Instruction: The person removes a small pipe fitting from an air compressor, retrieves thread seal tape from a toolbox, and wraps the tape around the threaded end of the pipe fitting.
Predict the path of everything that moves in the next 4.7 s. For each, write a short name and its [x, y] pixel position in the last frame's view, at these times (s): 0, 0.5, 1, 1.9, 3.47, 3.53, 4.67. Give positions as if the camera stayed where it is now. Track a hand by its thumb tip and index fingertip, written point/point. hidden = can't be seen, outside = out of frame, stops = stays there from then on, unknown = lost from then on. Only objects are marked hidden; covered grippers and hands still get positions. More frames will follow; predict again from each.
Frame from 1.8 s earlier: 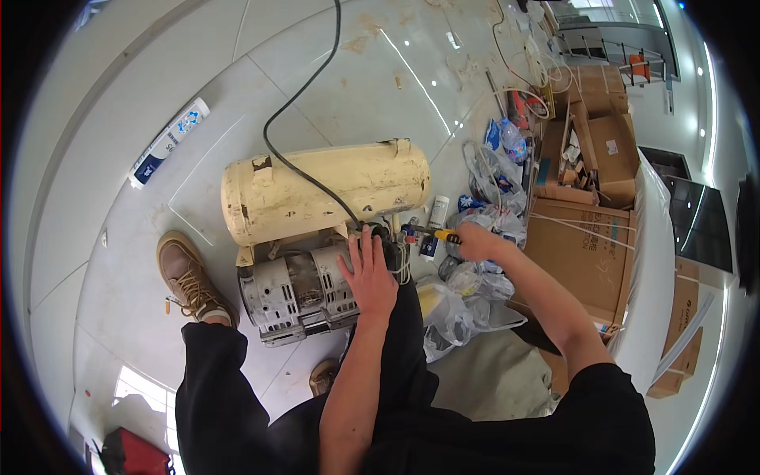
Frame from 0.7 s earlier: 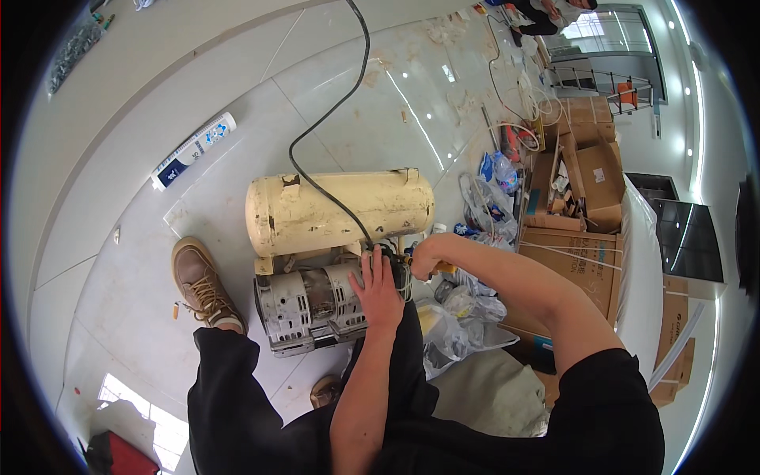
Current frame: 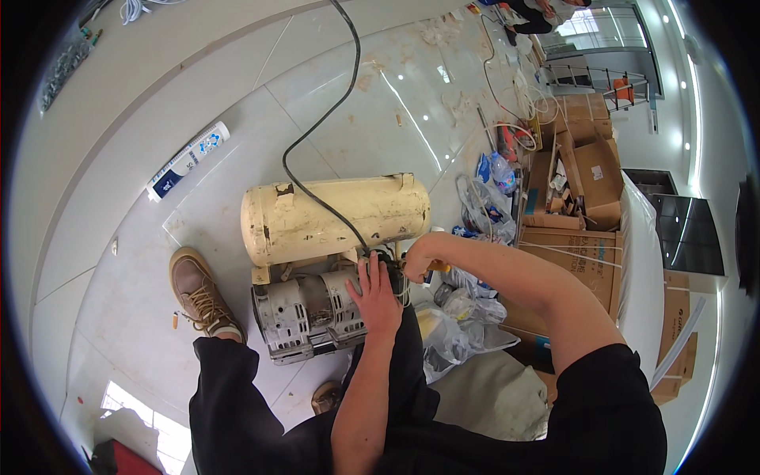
yellow-handled pliers: [432, 270] [420, 255] [440, 262] [433, 366] stops
left hand: [389, 297]/[382, 264] [389, 295]/[383, 264] [377, 296]/[372, 266] [352, 377]/[346, 332] [380, 335]/[371, 310] [379, 334]/[370, 308] [403, 290]/[388, 265]
right hand: [423, 281]/[429, 275] [439, 261]/[433, 255] [442, 282]/[437, 277] [367, 253]/[372, 246] [385, 240]/[384, 225] [384, 242]/[381, 221] [391, 226]/[380, 205]

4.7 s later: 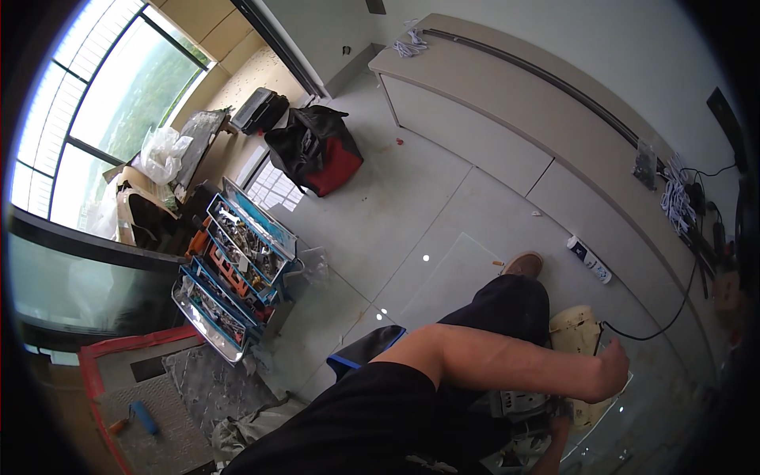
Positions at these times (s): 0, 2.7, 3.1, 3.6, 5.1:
small metal pipe fitting: hidden hidden [553, 410] [584, 452] [614, 458]
left hand: [591, 391]/[599, 378] [582, 385]/[609, 368] [582, 386]/[608, 370] [583, 432]/[604, 427] [601, 427]/[590, 437]
right hand: [549, 415]/[561, 403] [539, 408]/[539, 407] [545, 410]/[540, 412] [568, 439]/[554, 442] [596, 444]/[610, 441]

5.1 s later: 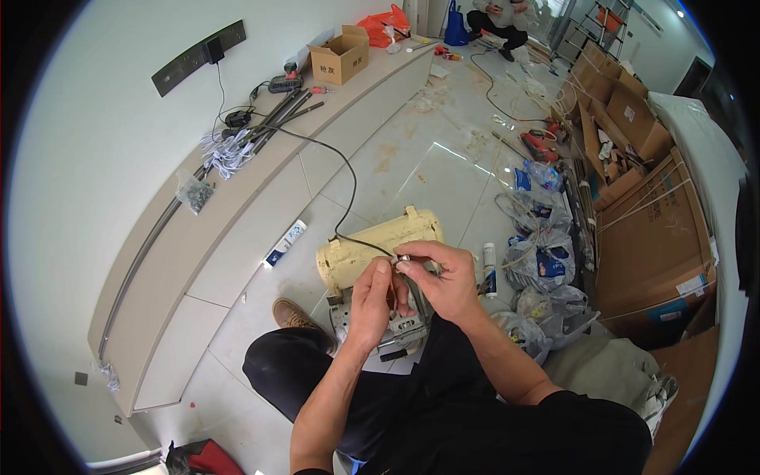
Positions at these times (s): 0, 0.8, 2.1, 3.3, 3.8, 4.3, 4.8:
left hand: [387, 263]/[404, 269] [369, 262]/[390, 274] [380, 263]/[395, 278] unknown

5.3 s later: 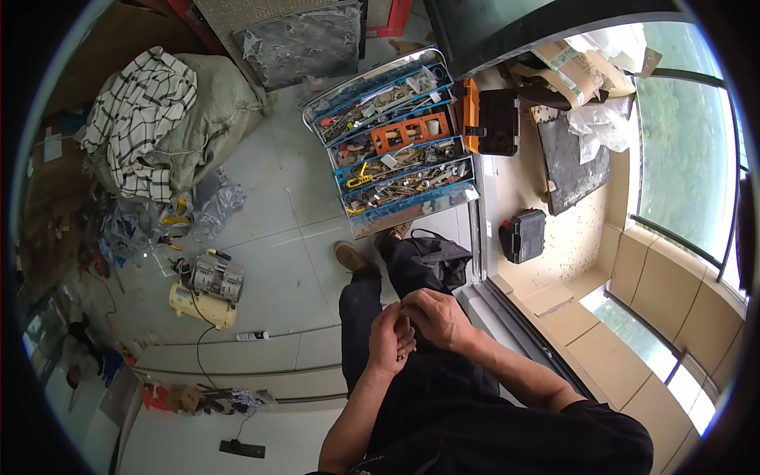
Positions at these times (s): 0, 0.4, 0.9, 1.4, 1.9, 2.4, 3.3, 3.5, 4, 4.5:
small metal pipe fitting: [401, 309] [398, 332] [375, 349] [354, 276] [343, 221] [345, 221] [314, 226] [311, 225] [312, 226] [306, 239]
left hand: [394, 302]/[398, 321] [391, 326]/[392, 349] [366, 341]/[375, 362] [346, 274]/[357, 280] [352, 219]/[348, 225] [354, 222]/[349, 227] [307, 224]/[316, 226] [306, 223]/[313, 225] [306, 224]/[312, 228] [300, 239]/[308, 241]
right hand: [406, 312]/[409, 306] [403, 336]/[404, 329] [378, 350]/[380, 343] [371, 255]/[368, 240] [373, 117]/[376, 109] [362, 91]/[369, 85] [426, 187]/[429, 180] [426, 191]/[427, 187] stops

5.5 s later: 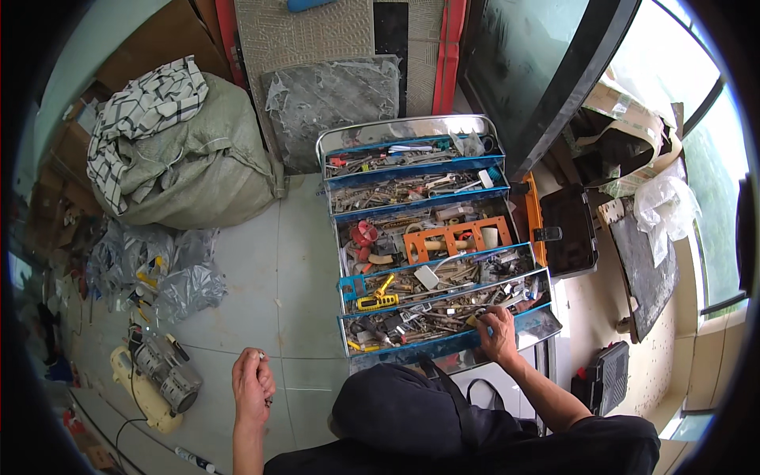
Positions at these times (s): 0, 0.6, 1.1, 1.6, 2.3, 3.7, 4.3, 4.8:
left hand: [251, 350]/[263, 361] [252, 347]/[258, 360] [244, 349]/[251, 361] [241, 348]/[249, 362] [251, 338]/[266, 349] [263, 311]/[266, 311] [306, 328]/[309, 341] [318, 305]/[323, 318]
right hand: [481, 323]/[481, 321] [479, 323]/[481, 319] [477, 322]/[479, 319] [479, 319]/[481, 316] [443, 269]/[451, 271] [447, 268]/[450, 270] [442, 238]/[445, 240] [434, 210]/[438, 198]

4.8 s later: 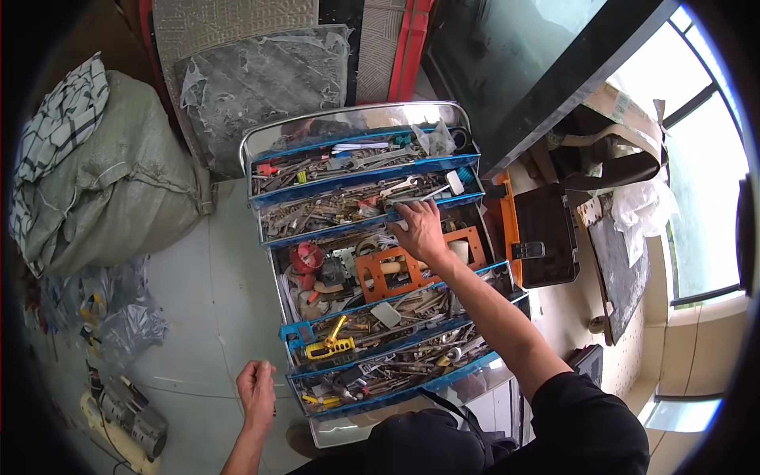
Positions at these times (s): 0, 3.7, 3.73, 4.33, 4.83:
blue plastic tool: [296, 335] [296, 335] [296, 335] [302, 335] [334, 319]
left hand: [265, 361]/[272, 373] [301, 377]/[290, 374] stops
right hand: [394, 224]/[399, 209] [453, 337]/[453, 327] [442, 335]/[441, 325] [317, 339]/[320, 317] [357, 316]/[359, 308]

